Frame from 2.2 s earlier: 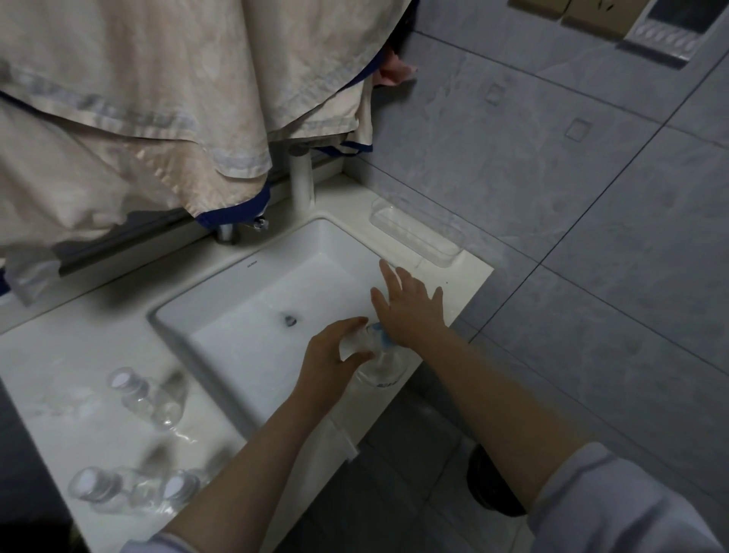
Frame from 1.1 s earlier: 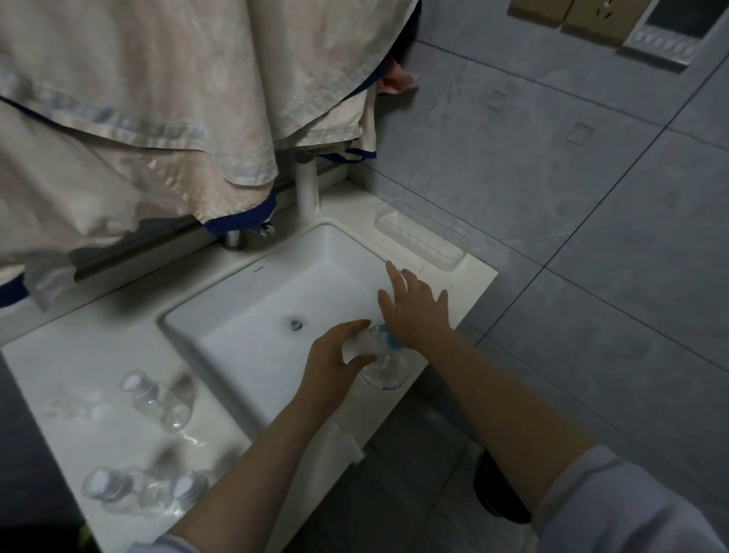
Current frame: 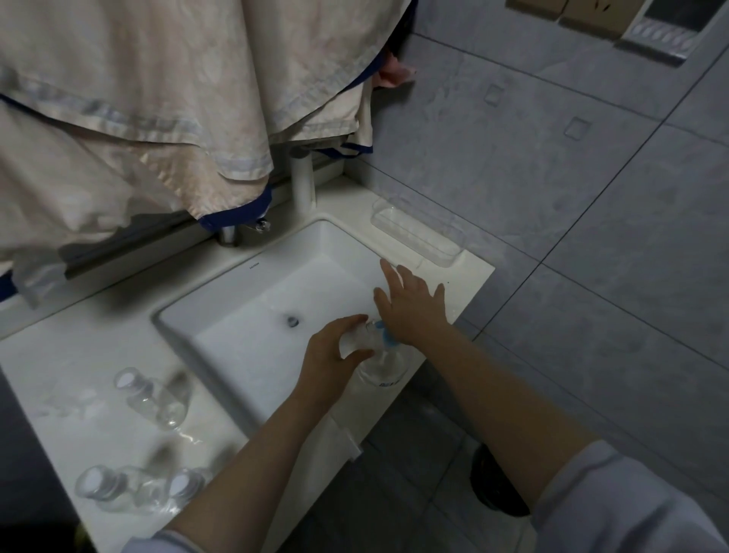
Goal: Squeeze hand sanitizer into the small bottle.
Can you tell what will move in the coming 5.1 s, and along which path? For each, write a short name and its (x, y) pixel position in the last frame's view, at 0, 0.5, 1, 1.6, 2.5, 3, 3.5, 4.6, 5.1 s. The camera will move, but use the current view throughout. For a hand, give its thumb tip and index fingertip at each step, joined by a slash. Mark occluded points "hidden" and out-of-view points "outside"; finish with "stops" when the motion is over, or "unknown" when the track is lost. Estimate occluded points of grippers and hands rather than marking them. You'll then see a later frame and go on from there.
small clear plastic bottle: (358, 337) (358, 340) (360, 340) (358, 339) (359, 341) (357, 339) (357, 344) (354, 340) (343, 337)
right hand: (377, 289)/(387, 256) (377, 296)/(383, 265) (379, 295)/(384, 264) (376, 286)/(386, 259) (375, 295)/(382, 266) (375, 289)/(384, 259) (377, 290)/(387, 261) (379, 286)/(389, 260) (378, 283)/(385, 271)

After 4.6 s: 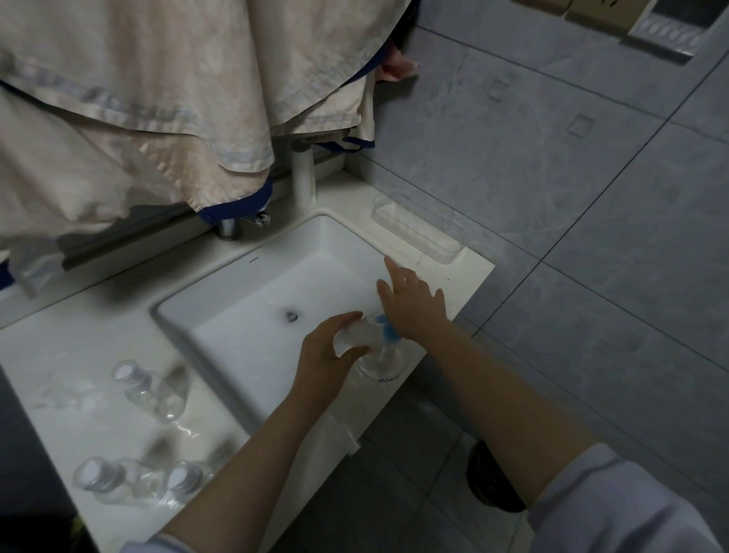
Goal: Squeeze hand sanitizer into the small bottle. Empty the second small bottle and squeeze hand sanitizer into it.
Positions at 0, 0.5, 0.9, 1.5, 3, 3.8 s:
small clear plastic bottle: (354, 335) (343, 332) (333, 348) (304, 411) hidden (296, 492)
small clear plastic bottle: (197, 478) (197, 478) (197, 478) (197, 478) (203, 478) (226, 448)
white spray cap with dip tube: (182, 478) (182, 478) (182, 478) (182, 478) hidden (179, 437)
left hand: (370, 342)/(357, 313) (362, 338)/(351, 308) (351, 345)/(330, 305) (326, 401)/(303, 361) (197, 512)/(197, 440) (195, 451)/(196, 420)
right hand: (379, 282)/(390, 256) (379, 279)/(386, 267) (379, 300)/(369, 280) (371, 364)/(351, 344) (244, 468)/(235, 433) (194, 474)/(209, 441)

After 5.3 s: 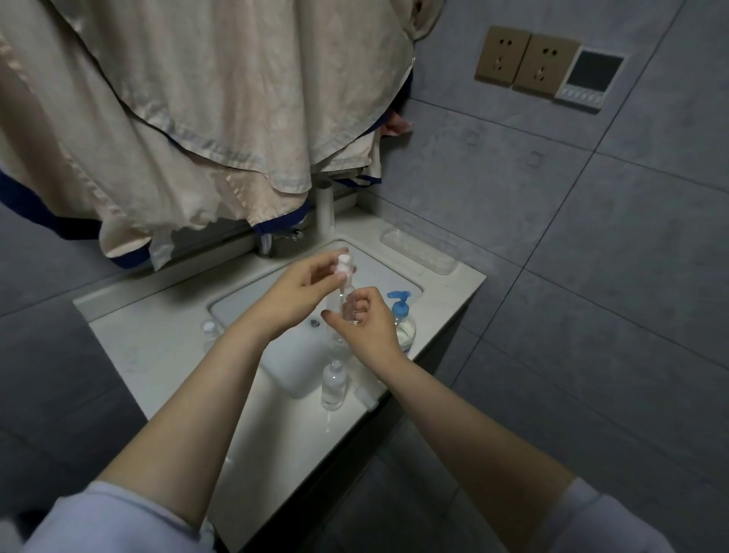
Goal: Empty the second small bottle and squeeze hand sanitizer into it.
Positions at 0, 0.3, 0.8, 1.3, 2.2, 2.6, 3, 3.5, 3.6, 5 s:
small clear plastic bottle: (347, 306) (356, 306) (366, 305) (374, 300) (362, 315) (359, 315) (362, 319) (357, 297) (354, 297) (374, 315)
white spray cap with dip tube: (344, 265) (354, 266) (321, 205) (296, 266) (289, 365) (286, 406) (286, 406) hidden hidden hidden
left hand: (350, 276)/(359, 254) (359, 276)/(368, 263) (336, 209)/(325, 203) (310, 266)/(282, 254) (307, 402)/(288, 396) (281, 343)/(278, 352) (371, 312)/(366, 293) (370, 296)/(360, 287) (370, 298)/(354, 286) (387, 315)/(376, 301)
right hand: (321, 311)/(347, 299) (332, 311)/(356, 298) (349, 314)/(373, 301) (359, 305)/(381, 293) (349, 316)/(369, 304) (343, 319)/(363, 305) (346, 325)/(376, 300) (407, 310)/(403, 292) (424, 288)/(416, 278) (395, 293)/(398, 289)

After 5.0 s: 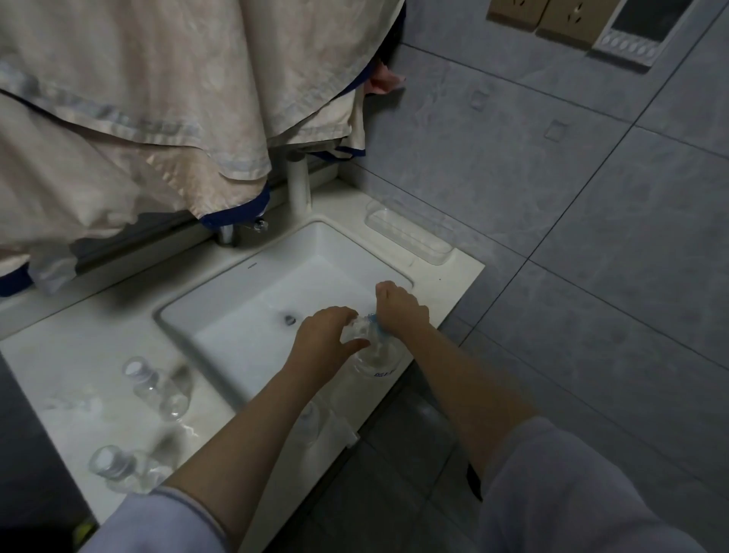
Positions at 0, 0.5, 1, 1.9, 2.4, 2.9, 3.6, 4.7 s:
right hand: (379, 300)/(384, 293) (377, 275)/(390, 252) (377, 273)/(394, 249) (373, 278)/(386, 254) (375, 280)/(386, 256) (375, 281)/(385, 256) (373, 274)/(387, 247) (374, 276)/(386, 250)

